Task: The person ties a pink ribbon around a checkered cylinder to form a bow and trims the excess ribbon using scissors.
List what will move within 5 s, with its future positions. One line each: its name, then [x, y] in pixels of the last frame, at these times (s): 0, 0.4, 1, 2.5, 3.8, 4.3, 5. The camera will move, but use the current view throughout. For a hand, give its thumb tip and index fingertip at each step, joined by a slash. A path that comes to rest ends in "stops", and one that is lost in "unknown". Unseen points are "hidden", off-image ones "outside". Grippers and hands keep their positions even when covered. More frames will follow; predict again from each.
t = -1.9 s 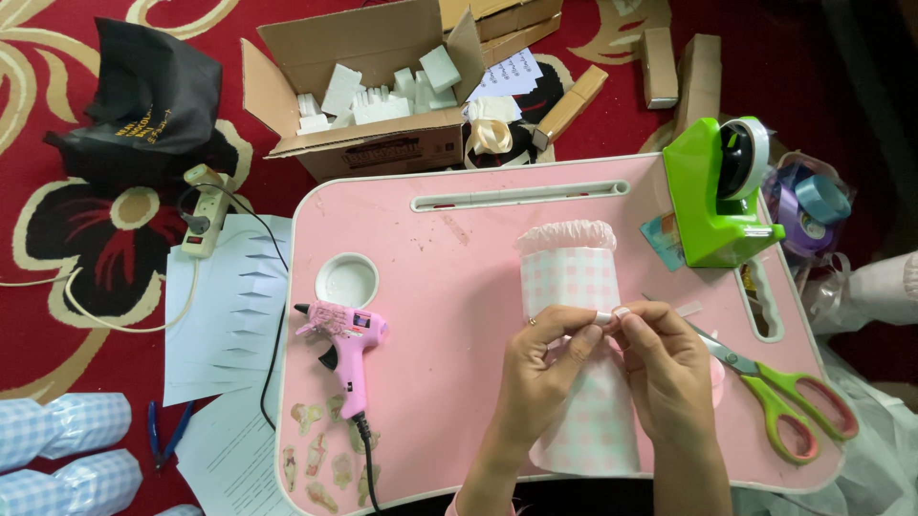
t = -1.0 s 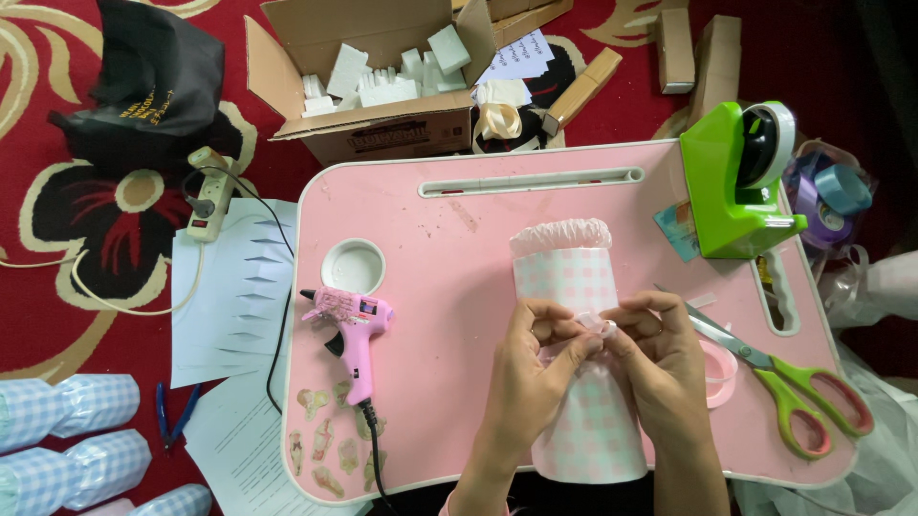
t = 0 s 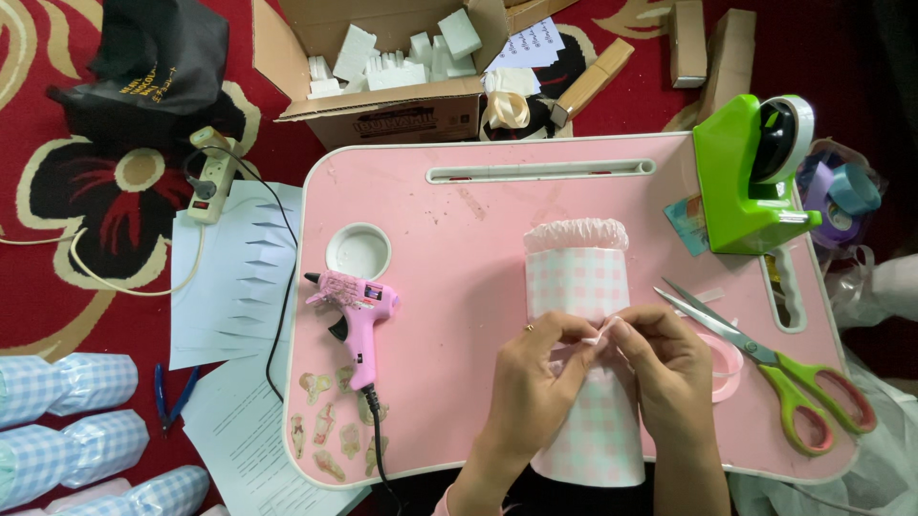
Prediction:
pink ribbon bow: [598, 334] [601, 336] [604, 336] [591, 344] [580, 347] [583, 348] [565, 346]
left hand: [601, 349]/[595, 349] [587, 359]/[604, 356] [596, 354]/[598, 344] [550, 353]/[549, 360] [509, 358]/[516, 364] [528, 359]/[534, 359] [522, 398]/[483, 339]
right hand: [618, 334]/[613, 335] [615, 336]/[611, 331] [622, 334]/[621, 331] [651, 345]/[650, 346] [657, 346]/[650, 352] [671, 339]/[667, 343] [580, 360]/[578, 351]

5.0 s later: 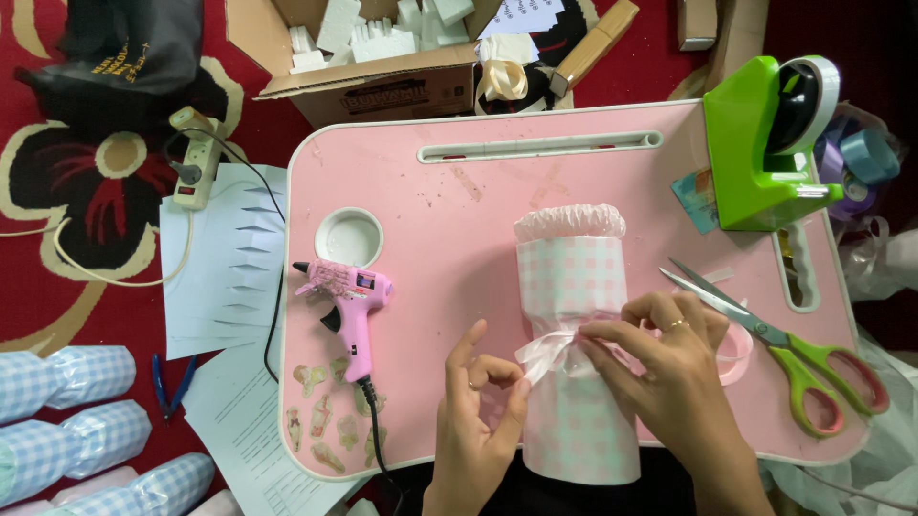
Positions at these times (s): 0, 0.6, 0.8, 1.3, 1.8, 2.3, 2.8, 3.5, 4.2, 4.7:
pink ribbon bow: [569, 337] [567, 336] [570, 337] [588, 329] [596, 324] [613, 328] [602, 326] [579, 330] [568, 333] [580, 332]
left hand: [525, 392]/[483, 331] [558, 431]/[549, 398] [575, 431]/[558, 399] [614, 392]/[603, 374] [594, 370]/[594, 348] [587, 336]/[588, 357] [554, 332]/[572, 350] [554, 349]/[540, 326] [544, 343]/[538, 360] [502, 410]/[503, 416]
right hand: [585, 351]/[584, 342] [584, 339]/[580, 334] [601, 373]/[584, 351] [618, 443]/[613, 435] [647, 358]/[641, 334] [634, 364]/[633, 368] [607, 405]/[614, 419] [605, 348]/[604, 335] [591, 344]/[589, 346] [669, 370]/[654, 365]

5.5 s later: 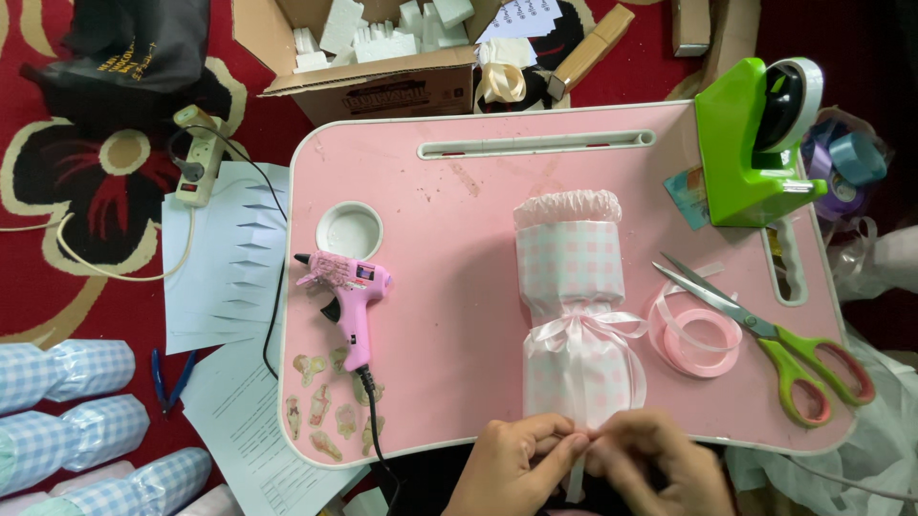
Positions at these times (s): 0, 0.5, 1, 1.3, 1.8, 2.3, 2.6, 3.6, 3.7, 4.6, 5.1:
pink checkered cylinder: [575, 324] [575, 324] [575, 324] [575, 324] [575, 324] [585, 330] [585, 329] [555, 278] [552, 270] stops
pink ribbon bow: [578, 321] [576, 320] [576, 320] [575, 320] [578, 322] [588, 325] [584, 322] [548, 267] [544, 257] [559, 274] [560, 270]
left hand: [584, 448]/[589, 455] [581, 449]/[592, 456] [580, 436]/[592, 458] [580, 437]/[563, 477] [554, 423]/[562, 463] [515, 407]/[520, 449] [562, 444]/[562, 472] [598, 437]/[617, 451] [594, 415]/[605, 463] [579, 427]/[599, 425] [603, 418]/[597, 422]
right hand: [605, 459]/[606, 445] [636, 377]/[626, 375] [592, 439]/[582, 433] [591, 468]/[571, 430] [637, 337]/[632, 337] [640, 301]/[645, 303] [618, 344]/[604, 308] [552, 257]/[547, 257] [545, 247]/[543, 245] [590, 380]/[588, 392] [596, 381]/[597, 380]

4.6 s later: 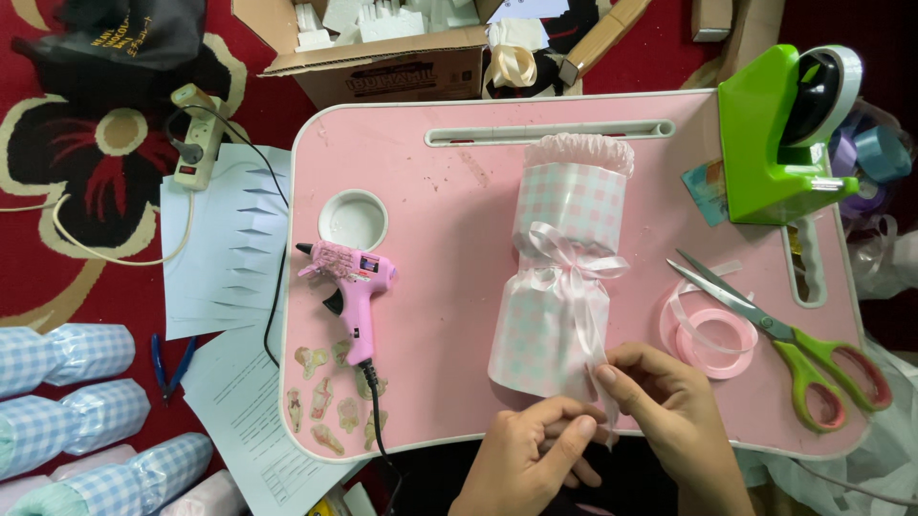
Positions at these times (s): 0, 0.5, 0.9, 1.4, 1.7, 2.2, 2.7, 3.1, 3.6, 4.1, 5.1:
green-handled scissors: [787, 337] [787, 337] [787, 337] [786, 337] [807, 362] [685, 486] [681, 449] [637, 413] [623, 399] [611, 397] [587, 395]
left hand: [591, 430]/[611, 427] [616, 421]/[609, 424] [591, 426]/[598, 432] [552, 429]/[572, 419] [545, 425]/[559, 433] [520, 416]/[538, 420] [489, 408]/[510, 403] [501, 404]/[518, 415] [502, 407]/[516, 417] [503, 412]/[519, 412] [506, 410]/[521, 411]
right hand: [602, 380]/[599, 392] [608, 381]/[609, 380] [610, 403]/[603, 387] [822, 409]/[829, 345] [836, 426]/[827, 384] outside/[691, 508] outside/[697, 480] [693, 493]/[648, 438] [677, 470]/[628, 415] [673, 470]/[646, 426] [649, 469]/[658, 420]

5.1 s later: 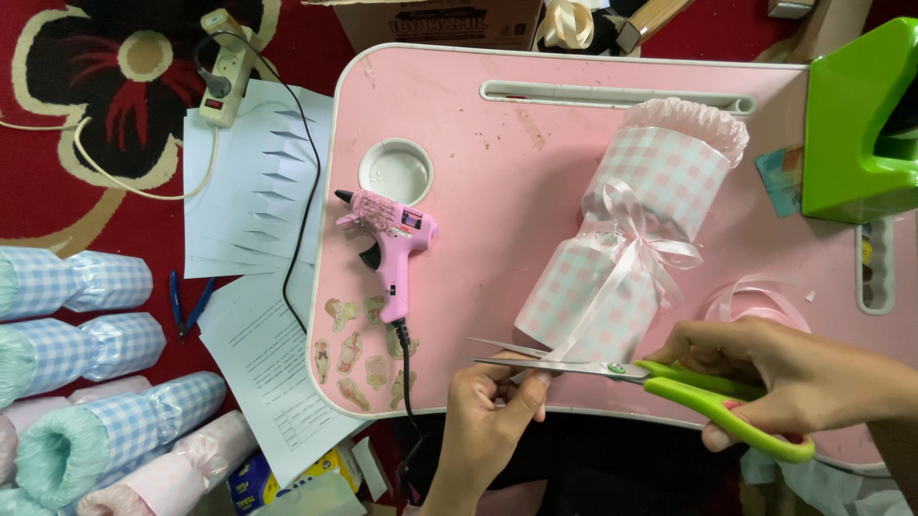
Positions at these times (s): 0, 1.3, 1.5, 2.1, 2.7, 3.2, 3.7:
green-handled scissors: [641, 374] [617, 373] [615, 370] [606, 370] [745, 336] [802, 360] [791, 356]
left hand: [549, 380]/[563, 383] [552, 385]/[560, 397] [553, 382]/[562, 394] [552, 386]/[571, 383] [695, 440]/[720, 418] [775, 433]/[791, 406] [742, 418]/[751, 375]
right hand: [691, 454]/[704, 407] [668, 466]/[664, 406] [667, 462]/[661, 404] [659, 467]/[643, 401] [710, 421]/[702, 350] [726, 433]/[744, 378] [724, 418]/[744, 376]

